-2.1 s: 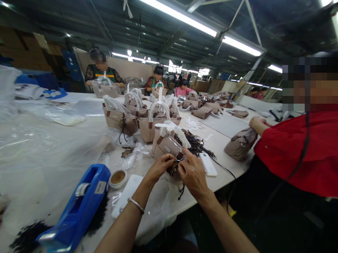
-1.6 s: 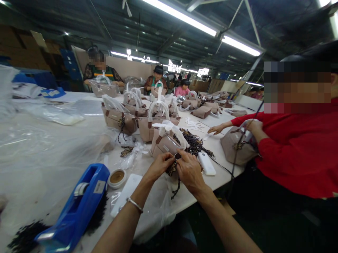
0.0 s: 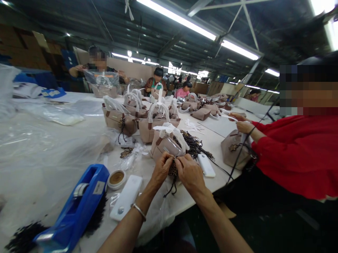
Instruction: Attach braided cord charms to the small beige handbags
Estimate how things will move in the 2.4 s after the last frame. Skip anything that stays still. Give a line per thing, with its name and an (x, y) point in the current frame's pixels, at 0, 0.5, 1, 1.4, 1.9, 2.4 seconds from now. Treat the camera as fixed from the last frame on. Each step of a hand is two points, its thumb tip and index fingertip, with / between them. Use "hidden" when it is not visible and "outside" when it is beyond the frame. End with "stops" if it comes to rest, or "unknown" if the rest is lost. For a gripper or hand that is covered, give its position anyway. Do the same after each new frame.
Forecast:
right hand: (178, 160)/(177, 163) (176, 164)/(175, 165) (176, 164)/(176, 166) (178, 163)/(176, 166) (180, 162)/(178, 164) (186, 160)/(183, 155)

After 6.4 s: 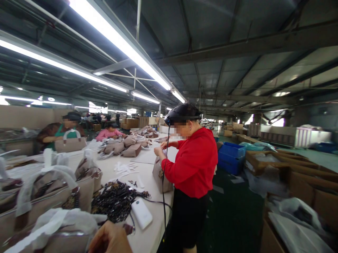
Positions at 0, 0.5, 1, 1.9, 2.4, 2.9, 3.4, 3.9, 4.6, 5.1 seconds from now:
small beige handbag with white-wrapped handles: hidden hidden outside outside (102, 210) (121, 176) (66, 149) (83, 157) stops
small beige handbag with white-wrapped handles: (37, 209) (37, 209) (37, 209) (37, 209) (46, 222) (49, 220) (49, 226) (51, 217) outside outside

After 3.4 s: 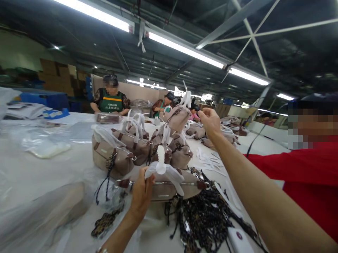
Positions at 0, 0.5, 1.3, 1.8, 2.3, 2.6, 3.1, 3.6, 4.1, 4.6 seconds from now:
small beige handbag with white-wrapped handles: (178, 118) (172, 127) (172, 127) (172, 127) (172, 127) (172, 127) (172, 127) (172, 127) (172, 127) hidden
small beige handbag with white-wrapped handles: (164, 186) (168, 185) (170, 234) (166, 226) (166, 218) (175, 228) (172, 219) (177, 213) (176, 216) (176, 216)
left hand: (151, 172)/(152, 173) (156, 152)/(155, 156) (160, 183)/(159, 182) unknown
right hand: (199, 112)/(202, 111) (238, 234)/(234, 231) outside/(199, 248) outside/(202, 251) outside/(200, 240) outside/(201, 241) outside outside/(207, 247) outside/(205, 243) outside

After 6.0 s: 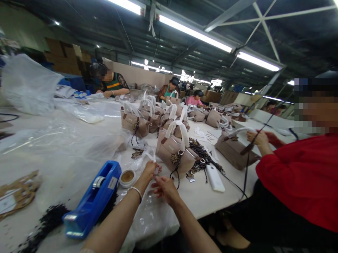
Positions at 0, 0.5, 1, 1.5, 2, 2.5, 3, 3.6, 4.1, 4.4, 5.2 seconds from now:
small beige handbag with white-wrapped handles: (176, 153) (176, 153) (176, 153) (176, 153) (176, 153) (175, 147) (174, 146) (172, 145) stops
left hand: (159, 160)/(159, 161) (154, 157)/(156, 159) (153, 155)/(152, 154) (182, 177)/(185, 183) (191, 187)/(190, 200) (179, 159)/(178, 154) (177, 160)/(177, 158) (179, 156)/(178, 157) (177, 156)/(177, 159) (178, 157)/(178, 155) (179, 158)/(179, 156)
right hand: (154, 175)/(154, 181) (153, 180)/(154, 189) (203, 208)/(198, 216) (190, 211)/(185, 221) (186, 178)/(184, 180) (190, 161)/(187, 161) (184, 157)/(182, 160) (181, 155)/(181, 158) (180, 157)/(176, 158) (182, 155)/(180, 156) (183, 156)/(183, 159)

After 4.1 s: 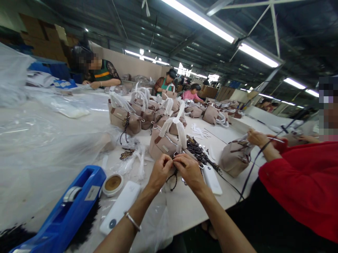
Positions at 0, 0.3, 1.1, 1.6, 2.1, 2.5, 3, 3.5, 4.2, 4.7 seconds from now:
small beige handbag with white-wrapped handles: (167, 145) (167, 144) (166, 144) (166, 145) (166, 146) (166, 146) (166, 146) (167, 145) (168, 151) (168, 155)
left hand: (172, 160)/(172, 164) (173, 160)/(173, 157) (174, 160)/(175, 159) (174, 161)/(176, 160) (175, 158)/(175, 161) (175, 160)/(174, 162) (171, 154)/(169, 156) (171, 155)/(173, 156) (174, 157)/(175, 156) (176, 159)/(172, 156)
right hand: (175, 161)/(171, 162) (178, 159)/(175, 160) (179, 159)/(179, 162) (180, 158)/(180, 162) (179, 159)/(179, 164) (178, 159)/(178, 164) (182, 158)/(180, 157) (183, 156)/(180, 156) (180, 160)/(178, 159) (183, 158)/(181, 160)

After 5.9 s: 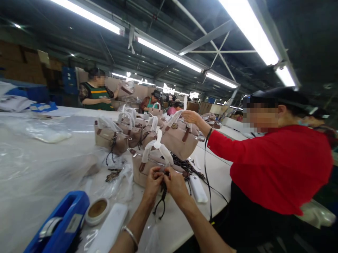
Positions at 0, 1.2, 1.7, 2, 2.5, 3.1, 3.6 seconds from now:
small beige handbag with white-wrapped handles: (153, 169) (150, 193) (146, 190) (146, 189) (145, 189) (146, 190) (146, 193)
left hand: (165, 176)/(159, 170) (162, 210)/(157, 207) (161, 208)/(163, 214) (157, 200)/(157, 206) (159, 195)/(163, 194) (158, 194)/(161, 193) (173, 214)/(178, 209)
right hand: (166, 176)/(163, 172) (165, 210)/(160, 214) (164, 204)/(163, 210) (168, 199)/(171, 189) (168, 197)/(163, 200) (171, 195)/(171, 199) (174, 198)/(174, 200)

